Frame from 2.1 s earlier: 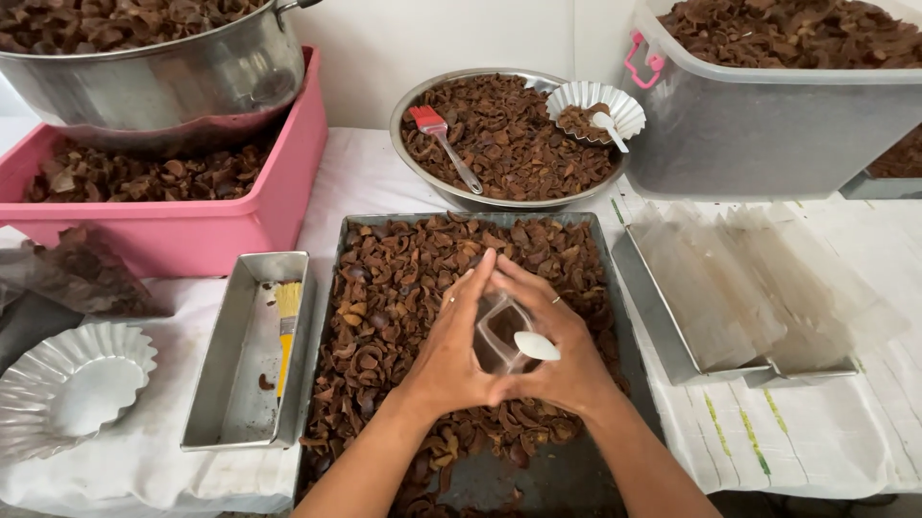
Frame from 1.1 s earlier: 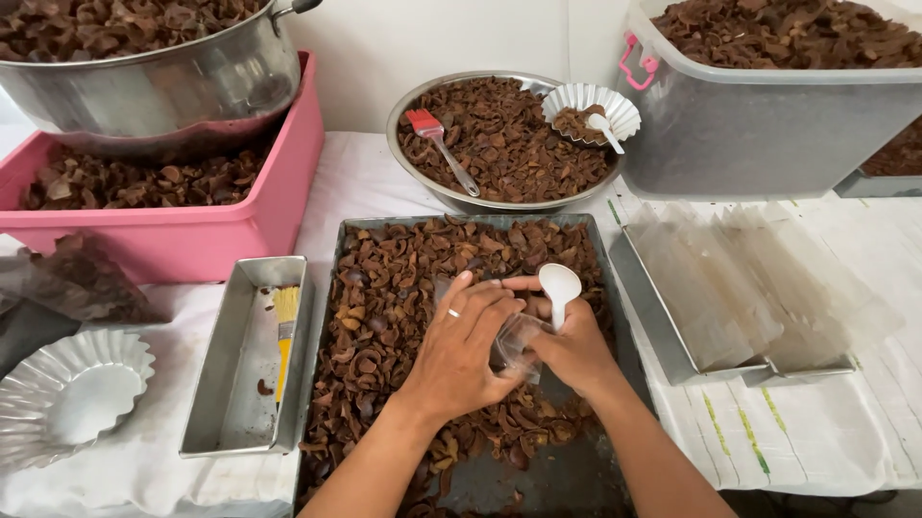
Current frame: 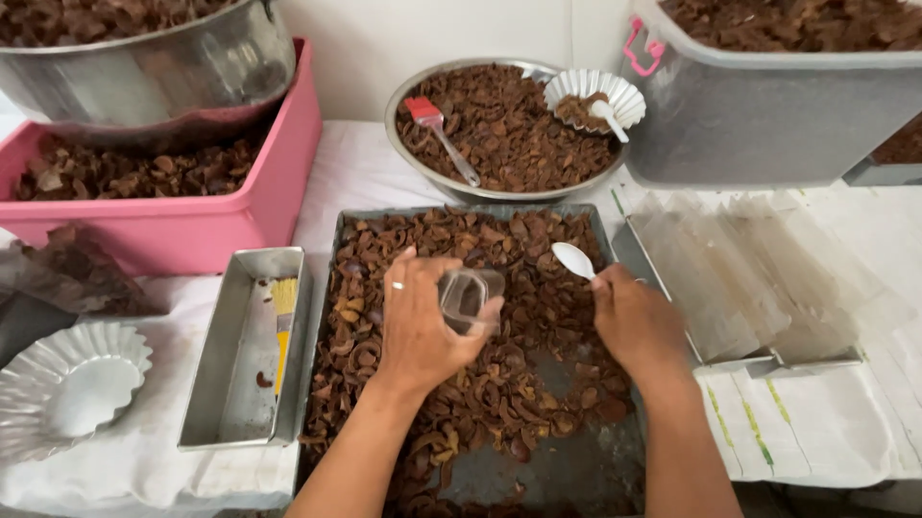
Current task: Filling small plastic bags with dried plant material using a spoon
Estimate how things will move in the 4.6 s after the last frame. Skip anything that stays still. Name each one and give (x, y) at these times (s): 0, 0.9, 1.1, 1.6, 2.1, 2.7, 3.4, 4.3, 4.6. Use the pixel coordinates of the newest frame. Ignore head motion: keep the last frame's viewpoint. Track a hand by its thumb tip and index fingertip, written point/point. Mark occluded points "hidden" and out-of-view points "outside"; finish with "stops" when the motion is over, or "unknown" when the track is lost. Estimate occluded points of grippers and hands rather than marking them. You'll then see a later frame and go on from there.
white plastic spoon: (579, 263) (556, 315) (568, 337) (516, 328) (522, 327) (506, 280) (577, 406) (523, 341) (555, 288)
small clear plastic bag: (470, 299) (464, 297) (464, 294) (455, 289) (453, 290) (476, 292) (455, 285) (457, 287) (472, 295)
left hand: (503, 307)/(458, 269) (498, 306)/(452, 264) (497, 301)/(447, 264) (484, 299)/(440, 260) (480, 318)/(448, 265) (513, 326)/(469, 261) (489, 291)/(449, 257) (491, 312)/(452, 260) (510, 326)/(470, 264)
right hand: (593, 283)/(599, 294) (575, 343)/(583, 333) (583, 349)/(589, 352) (528, 319)/(522, 329) (549, 320)/(543, 334) (528, 277)/(538, 286) (596, 397)/(608, 406) (548, 331)/(546, 341) (587, 276)/(593, 297)

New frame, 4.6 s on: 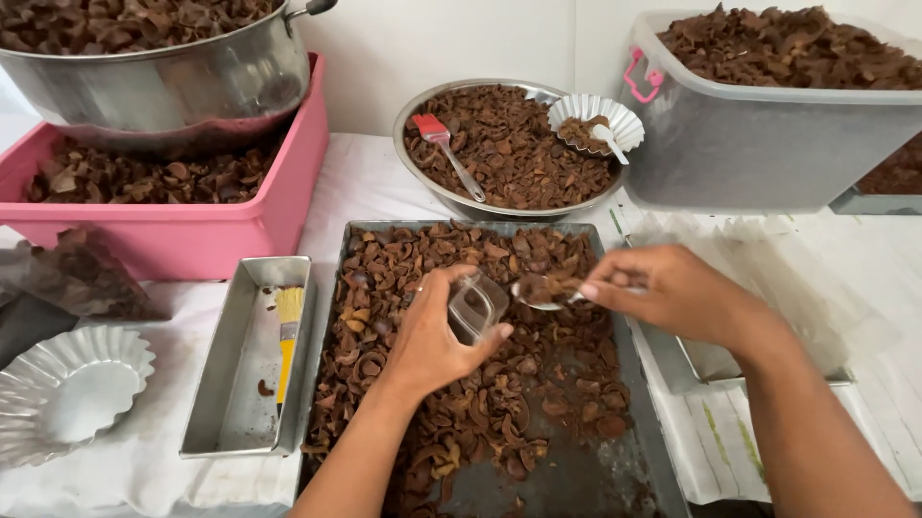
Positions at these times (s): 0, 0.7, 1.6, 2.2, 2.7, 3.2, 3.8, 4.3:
white plastic spoon: (556, 302) (583, 304) (544, 348) (521, 334) (564, 300) (519, 295) (566, 291) (550, 293)
small clear plastic bag: (475, 307) (460, 309) (455, 301) (460, 301) (472, 304) (483, 307) (470, 302) (475, 303)
left hand: (512, 338)/(474, 277) (494, 319)/(455, 274) (487, 312)/(447, 263) (495, 322)/(456, 264) (504, 334)/(469, 268) (519, 345)/(485, 270) (502, 328)/(471, 263) (508, 330)/(474, 264)
right hand: (588, 291)/(593, 312) (602, 318)/(617, 316) (526, 345)/(531, 346) (532, 335)/(532, 340) (591, 300)/(596, 306) (537, 303)/(544, 288) (601, 303)/(606, 297) (584, 310)/(581, 296)

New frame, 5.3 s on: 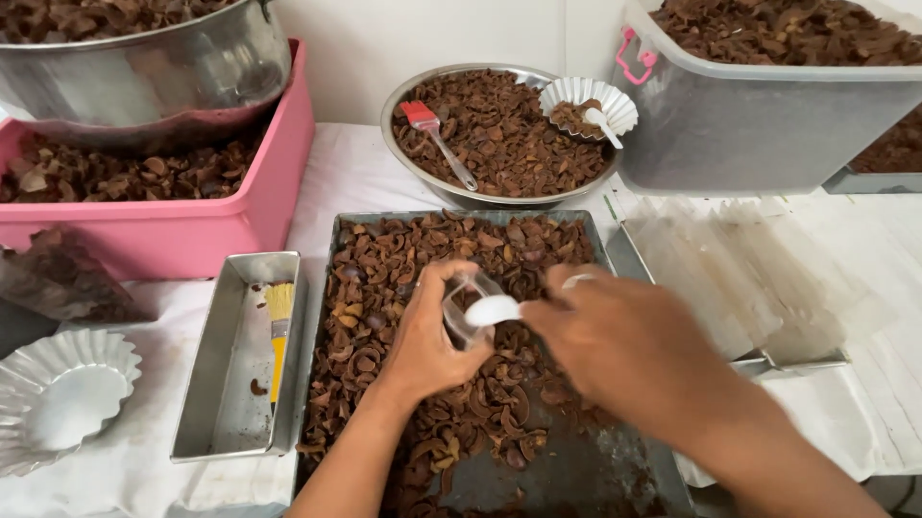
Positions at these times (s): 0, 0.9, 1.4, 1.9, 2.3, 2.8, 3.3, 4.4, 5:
white plastic spoon: (504, 309) (523, 332) (516, 326) (549, 300) (526, 291) (535, 277) (512, 303) (511, 340) (560, 306)
small clear plastic bag: (470, 308) (450, 290) (448, 290) (453, 290) (480, 302) (467, 298) (472, 307) (461, 299) (469, 301)
left hand: (487, 337)/(473, 272) (474, 313)/(448, 261) (475, 307)/(446, 256) (481, 312)/(451, 255) (512, 333)/(474, 265) (503, 319)/(465, 260) (500, 328)/(473, 269) (488, 313)/(454, 261) (498, 323)/(463, 264)
right hand: (552, 324)/(539, 319) (533, 332)/(537, 336) (533, 326)/(528, 333) (575, 304)/(566, 318) (548, 291)/(552, 301) (566, 294)/(596, 306) (574, 311)/(560, 324) (527, 343)/(527, 344) (590, 313)/(585, 320)

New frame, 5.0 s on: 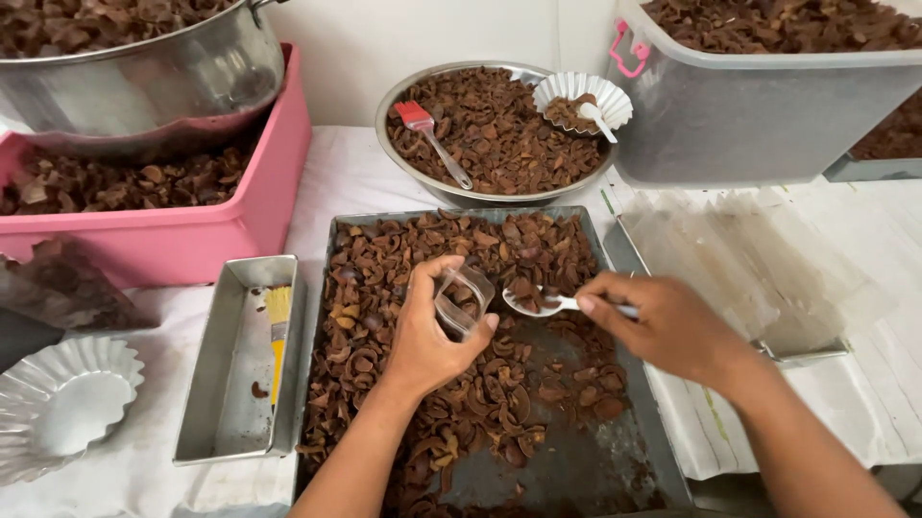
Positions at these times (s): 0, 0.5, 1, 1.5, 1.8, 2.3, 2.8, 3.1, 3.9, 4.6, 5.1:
white plastic spoon: (555, 304) (501, 273) (633, 273) (541, 317) (515, 331) (517, 329) (518, 333) (518, 333) (622, 279) (742, 252) (603, 298)
small clear plastic bag: (462, 301) (467, 299) (453, 294) (444, 292) (407, 279) (61, 258) (145, 274) (141, 270) (150, 289) stops
larger clear zip pouch: hidden hidden hidden hidden hidden hidden hidden hidden hidden (687, 259) (492, 288)
left hand: (494, 322)/(458, 263) (508, 325)/(460, 259) (488, 306)/(448, 257) (468, 295)/(446, 256) (434, 276)/(413, 248) (116, 228)/(45, 237) (196, 251)/(100, 263) (196, 249)/(52, 253) (548, 467)/(545, 425) (530, 358)/(520, 331) (478, 312)/(481, 305)
right hand: (584, 310)/(580, 316) (532, 279)/(552, 281) (655, 313)/(663, 326) (566, 344)/(574, 356) (539, 350)/(553, 354) (541, 348)/(557, 356) (542, 351)/(558, 361) (543, 351)/(558, 365) (605, 315)/(628, 296) (738, 286)/(737, 282) (606, 327)/(589, 307)

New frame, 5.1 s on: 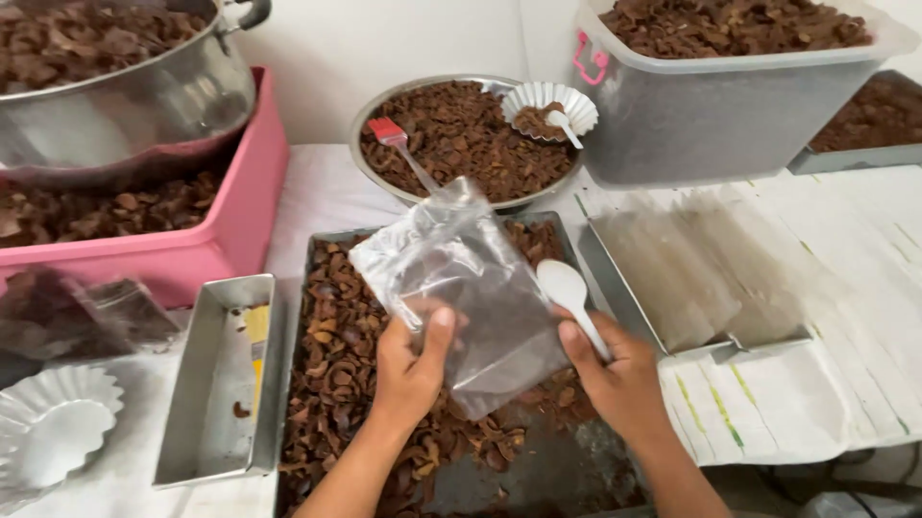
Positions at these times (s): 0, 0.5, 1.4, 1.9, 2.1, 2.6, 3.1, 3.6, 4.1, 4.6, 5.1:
white plastic spoon: (572, 299) (561, 228) (555, 241) (555, 239) (562, 238) (531, 278) (546, 276) (536, 296) (559, 258) (549, 230) (566, 322)
larger clear zip pouch: (464, 295) (505, 287) (485, 296) (473, 296) (477, 302) (464, 340) (465, 330) (461, 350) (457, 341) (401, 295) (403, 301)
left hand: (450, 319)/(456, 313) (471, 330)/(494, 299) (465, 333)/(498, 303) (464, 332)/(494, 304) (474, 337)/(505, 313) (533, 420)/(478, 293) (519, 385)/(478, 322) (521, 401)/(494, 329) (493, 367)/(443, 311) (426, 305)/(348, 261) (433, 311)/(339, 269)
right hand: (576, 327)/(561, 309) (576, 267)/(554, 243) (552, 290)/(527, 254) (545, 301)/(530, 248) (523, 297)/(510, 271) (498, 344)/(486, 327) (500, 315)/(491, 303) (486, 343)/(479, 322) (528, 294)/(506, 297) (565, 264)/(561, 267) (597, 322)/(603, 331)

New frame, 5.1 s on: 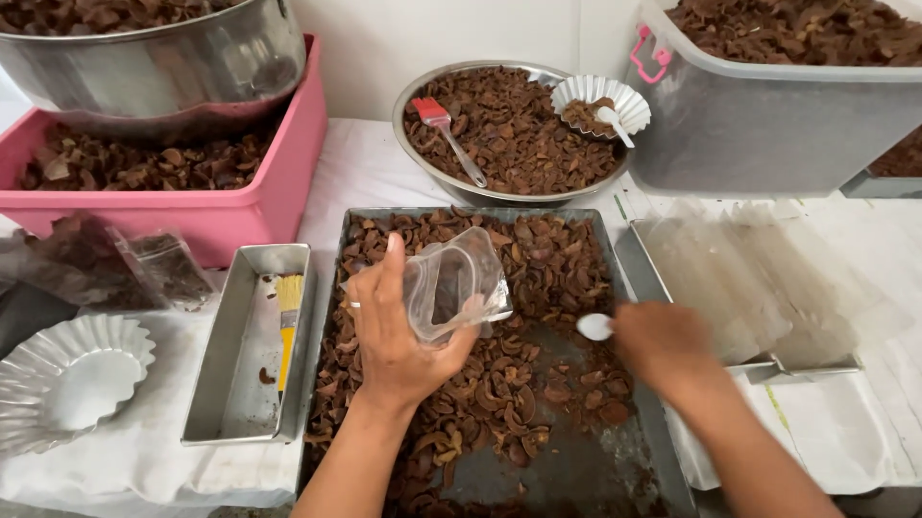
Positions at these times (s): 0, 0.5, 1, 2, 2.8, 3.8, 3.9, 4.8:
white plastic spoon: (599, 327) (528, 314) (515, 308) (506, 267) (521, 396) (533, 354) (548, 344) (606, 329)
larger clear zip pouch: (452, 286) (451, 284) (427, 276) (475, 295) (429, 276) (434, 280) stops
left hand: (478, 300)/(394, 247) (482, 304)/(393, 245) (471, 312)/(369, 222) (508, 340)/(419, 230) (463, 303)/(375, 224) (468, 313)/(382, 225) (476, 323)/(391, 232) (477, 318)/(382, 231)
right hand: (632, 330)/(637, 339) (530, 308)/(540, 320) (532, 307)/(535, 322) (556, 275)/(574, 279) (531, 396)/(551, 408) (556, 354)/(559, 367) (572, 343)/(577, 357) (628, 332)/(652, 351)

